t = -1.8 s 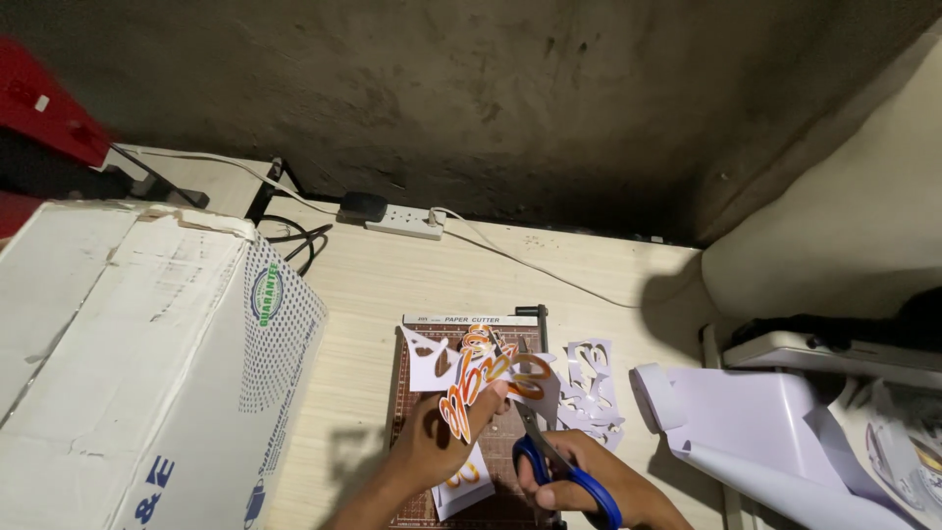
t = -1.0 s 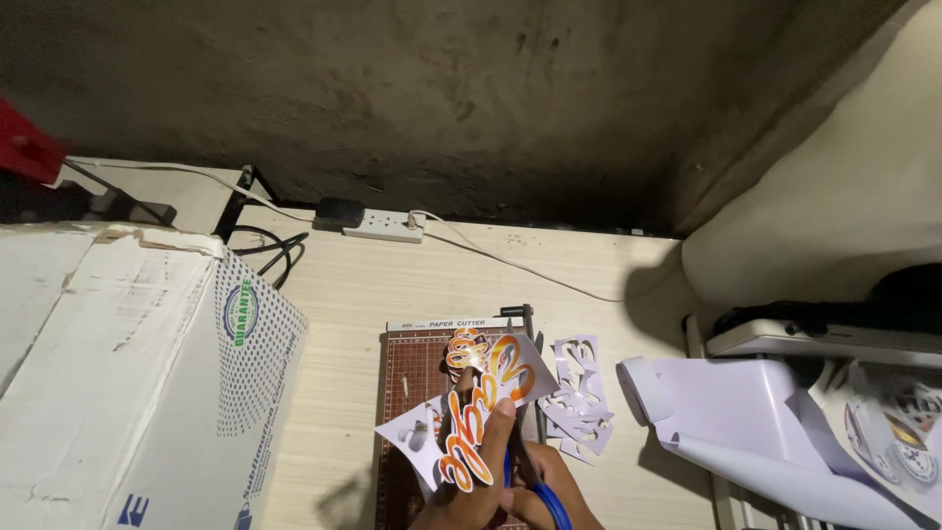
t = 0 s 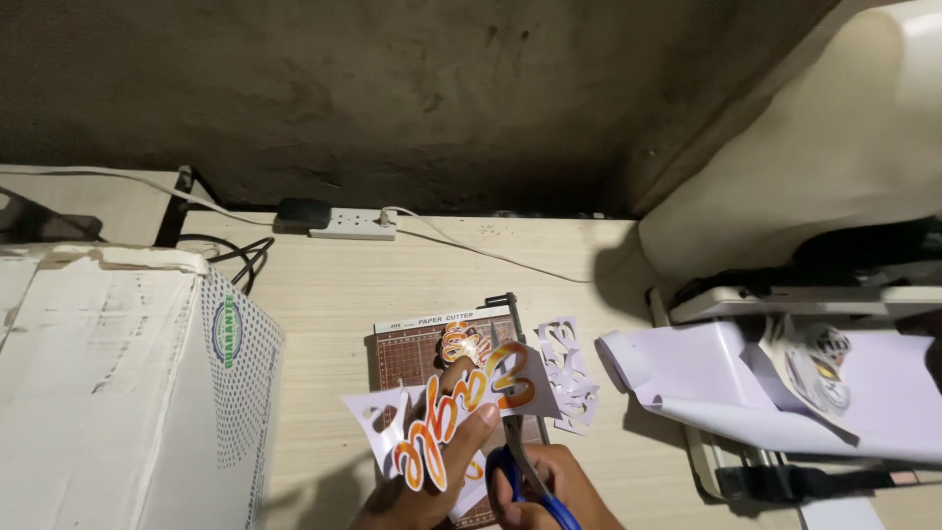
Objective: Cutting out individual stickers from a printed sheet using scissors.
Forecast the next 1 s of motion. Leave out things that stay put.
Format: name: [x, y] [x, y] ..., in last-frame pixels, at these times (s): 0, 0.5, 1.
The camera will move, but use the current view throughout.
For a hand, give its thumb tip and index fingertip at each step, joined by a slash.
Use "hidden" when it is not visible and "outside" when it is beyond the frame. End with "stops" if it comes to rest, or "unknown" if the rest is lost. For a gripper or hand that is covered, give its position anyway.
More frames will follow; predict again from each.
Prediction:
blue-handled scissors: [520, 468] [532, 508] [525, 502]
orange Eagle lettering sticker, partly cut out: [461, 414] [451, 431] [495, 423]
left hand: [484, 407]/[477, 363] [479, 428]/[473, 378] [490, 414]/[495, 402]
right hand: [511, 511]/[520, 505] outside outside

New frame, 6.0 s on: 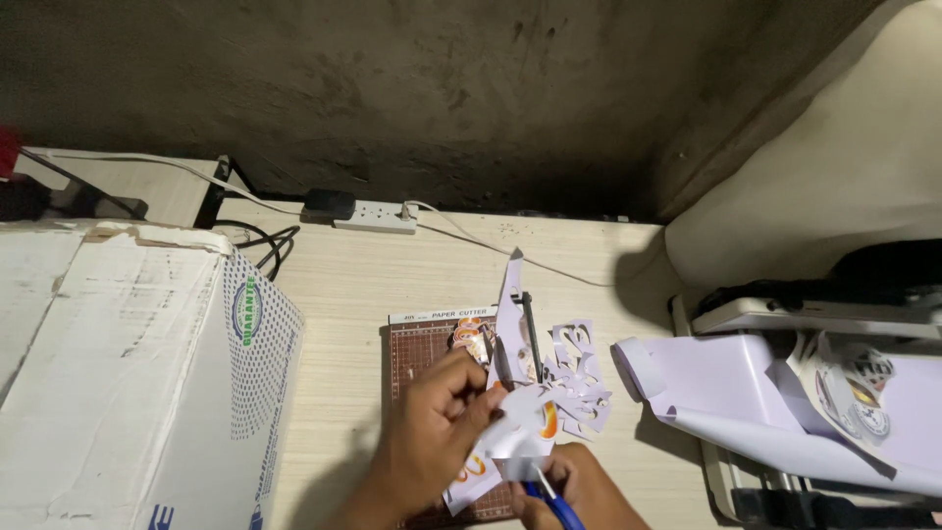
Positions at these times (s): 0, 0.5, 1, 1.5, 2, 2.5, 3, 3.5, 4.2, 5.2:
blue-handled scissors: hidden [565, 447] [607, 458] [581, 402] [569, 372] [548, 361] [507, 421] [511, 414] [516, 434] [535, 445]
orange Eagle lettering sticker, partly cut out: [515, 412] [538, 371] [586, 398] [515, 427] [493, 400] [479, 397] [475, 363] [481, 373] [482, 382] [478, 386]
left hand: [503, 400]/[490, 413] [530, 353]/[521, 372] [578, 392]/[565, 403] [509, 421]/[492, 423] [491, 403]/[487, 402] [476, 381]/[484, 385] [475, 345]/[472, 354] [490, 358]/[487, 368] [490, 376]/[487, 382] [486, 387]/[478, 386]

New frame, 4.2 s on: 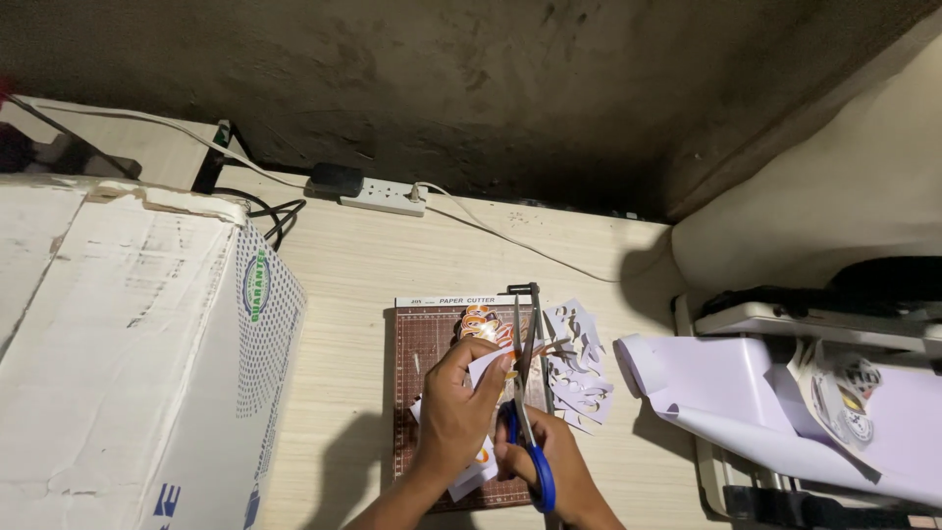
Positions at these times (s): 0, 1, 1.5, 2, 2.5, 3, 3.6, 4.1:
blue-handled scissors: [524, 417] [545, 428] [533, 427] [541, 436] [546, 437] [550, 442] [553, 436] [563, 438]
orange Eagle lettering sticker, partly cut out: [497, 364] [493, 367] [490, 363] [495, 381] [491, 392] [486, 414] [486, 428] [479, 425]
left hand: [506, 359]/[501, 365] [503, 370]/[492, 368] [480, 361]/[478, 372] [483, 352]/[483, 348] [485, 352]/[486, 353] [492, 359]/[488, 367] [505, 369]/[486, 383] [508, 371]/[485, 389]
right hand: [497, 449]/[502, 446] [544, 478]/[559, 480] [521, 471]/[528, 472] [536, 484]/[550, 486] [539, 487]/[558, 488] [543, 496]/[557, 494] [556, 493]/[570, 486] [569, 497]/[588, 491]

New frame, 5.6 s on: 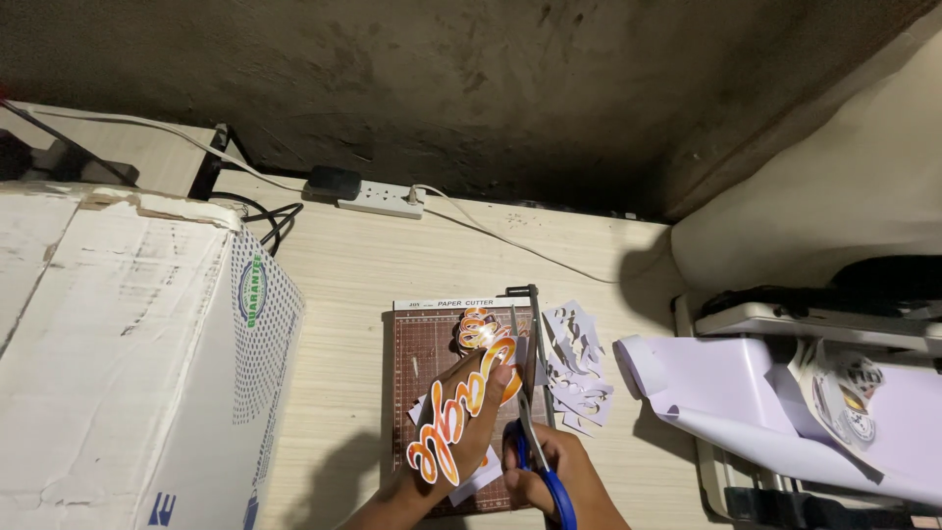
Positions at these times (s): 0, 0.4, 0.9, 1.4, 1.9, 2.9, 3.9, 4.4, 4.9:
blue-handled scissors: [528, 427] [536, 433] [553, 438] [521, 444] [528, 437] [540, 447] [555, 445] stops
orange Eagle lettering sticker, partly cut out: [464, 408] [462, 403] [462, 382] [467, 334] [480, 359] [483, 363] [519, 378] [517, 382] [511, 366]
left hand: [503, 367]/[509, 372] [502, 425]/[503, 423] [509, 374]/[501, 377] [498, 362]/[501, 379] [506, 367]/[502, 378] [514, 375]/[507, 390] [524, 427]/[496, 410] [523, 395]/[518, 368] [518, 352]/[507, 364]
right hand: [511, 476]/[515, 470] [536, 486]/[544, 480] [558, 496]/[575, 490] [503, 492]/[511, 492] [517, 495]/[517, 485] [550, 509]/[559, 508] [559, 499]/[564, 496] [549, 487]/[579, 478] [550, 498]/[564, 481]

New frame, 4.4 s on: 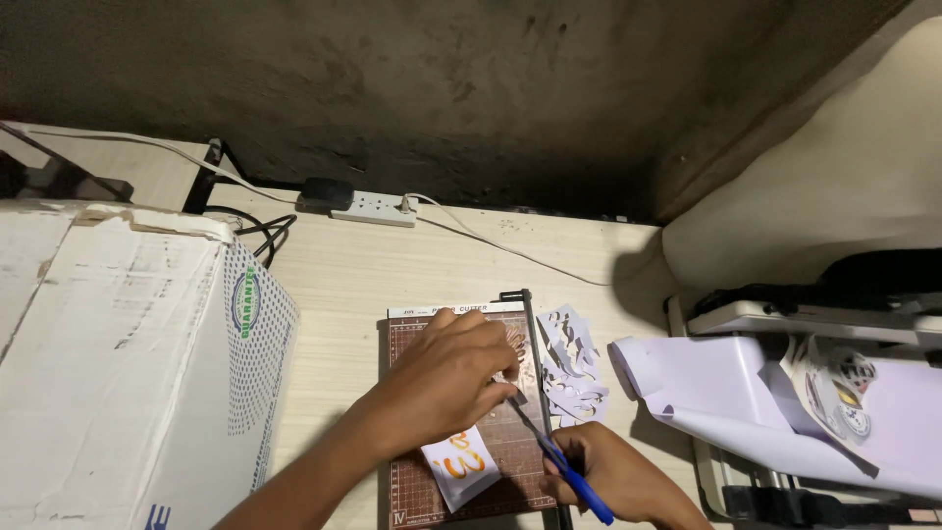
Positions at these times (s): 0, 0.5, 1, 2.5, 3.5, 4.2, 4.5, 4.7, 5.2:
blue-handled scissors: [549, 449] [546, 444] [548, 439] [532, 430] [533, 429] [540, 438] [543, 441] [547, 441] [560, 439]
orange Eagle lettering sticker, partly cut out: [508, 386] [502, 370] [495, 381] [500, 418] [493, 419] [488, 430] [481, 431] stops
left hand: [514, 399]/[509, 372] [508, 356]/[498, 368] [497, 362]/[498, 361] [515, 370]/[507, 379] [514, 370]/[501, 386] [510, 370]/[497, 395] [509, 371]/[496, 398] [511, 372]/[493, 397] [513, 381]/[493, 406]
right hand: [542, 491]/[572, 481] [544, 501]/[558, 484] [548, 498]/[554, 485] [518, 477]/[521, 469] [524, 478]/[533, 479] [524, 485]/[529, 472] [535, 489]/[542, 480] [538, 490]/[548, 486] [564, 495]/[583, 485]

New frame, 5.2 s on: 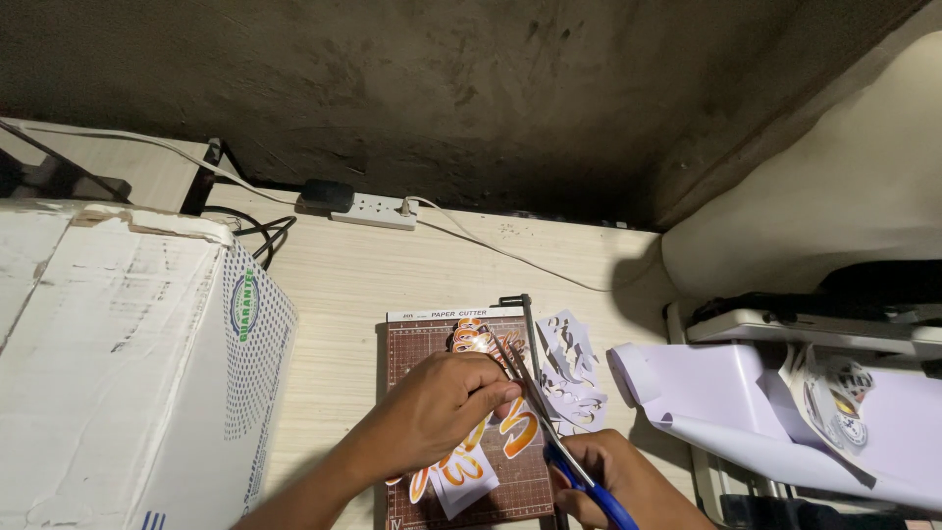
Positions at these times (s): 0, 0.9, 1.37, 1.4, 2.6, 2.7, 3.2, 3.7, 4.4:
blue-handled scissors: [559, 446] [610, 453] [648, 416] [635, 413] [554, 420] [545, 434] [538, 428] [523, 450] [509, 395]
orange Eagle lettering sticker, partly cut out: [477, 436] [507, 419] [579, 383] [580, 383] [500, 349] stops
uncut white Eagle sticker sheet: [459, 473] [459, 473] [459, 473] [459, 473] [459, 473] [459, 473] [469, 462] [453, 471] [467, 443]
left hand: [513, 388]/[492, 413] [556, 395]/[527, 411] [575, 344]/[578, 355] [569, 343]/[575, 353] [440, 404]/[430, 381] [438, 412]/[420, 380] [444, 420]/[424, 392] [438, 426]/[421, 398] [434, 417]/[424, 419]
right hand: [563, 503]/[583, 492] [630, 518]/[639, 499] [618, 441]/[612, 427] [609, 437]/[601, 419] [542, 427]/[551, 422] [532, 442]/[545, 434] [537, 454]/[553, 431] [503, 470]/[532, 452] [516, 427]/[525, 406]

